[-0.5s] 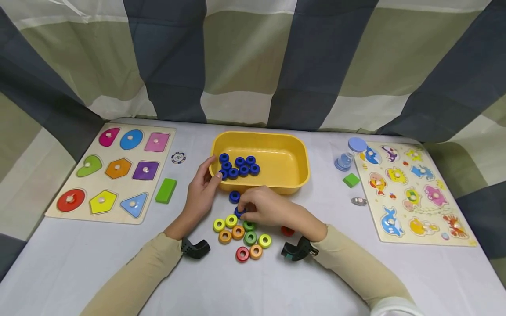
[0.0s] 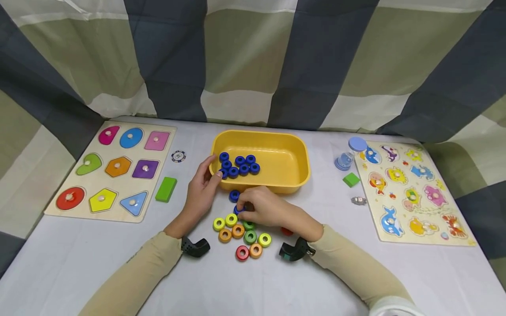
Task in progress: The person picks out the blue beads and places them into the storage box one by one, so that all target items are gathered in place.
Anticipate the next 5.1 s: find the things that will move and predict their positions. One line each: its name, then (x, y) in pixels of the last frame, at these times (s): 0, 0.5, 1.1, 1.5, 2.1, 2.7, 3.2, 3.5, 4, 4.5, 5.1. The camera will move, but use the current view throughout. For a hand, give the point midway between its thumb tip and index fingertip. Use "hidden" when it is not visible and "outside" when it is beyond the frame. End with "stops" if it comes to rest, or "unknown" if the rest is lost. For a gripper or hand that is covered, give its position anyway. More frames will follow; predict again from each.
blue ring bead: (238, 211) (237, 200) (256, 159) (262, 160) stops
blue ring bead: (235, 196) (235, 196) (235, 196) (235, 196) (235, 196) (235, 196) (235, 196) (234, 197) (237, 207) (236, 209) (247, 177)
right hand: (245, 211) (245, 201) (260, 162) (266, 161) (265, 162) (251, 170) (240, 200) (241, 199) (242, 207) (242, 208) (254, 181)

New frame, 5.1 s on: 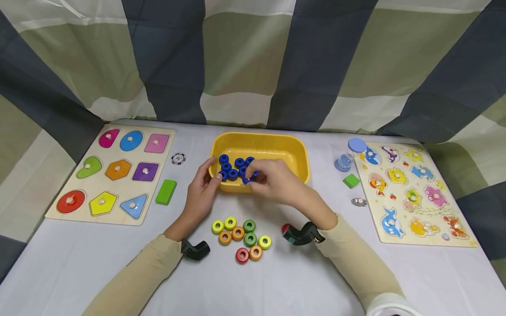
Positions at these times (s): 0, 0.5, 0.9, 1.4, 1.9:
blue ring bead: (247, 179) (268, 172) stops
right hand: (253, 183) (269, 171) stops

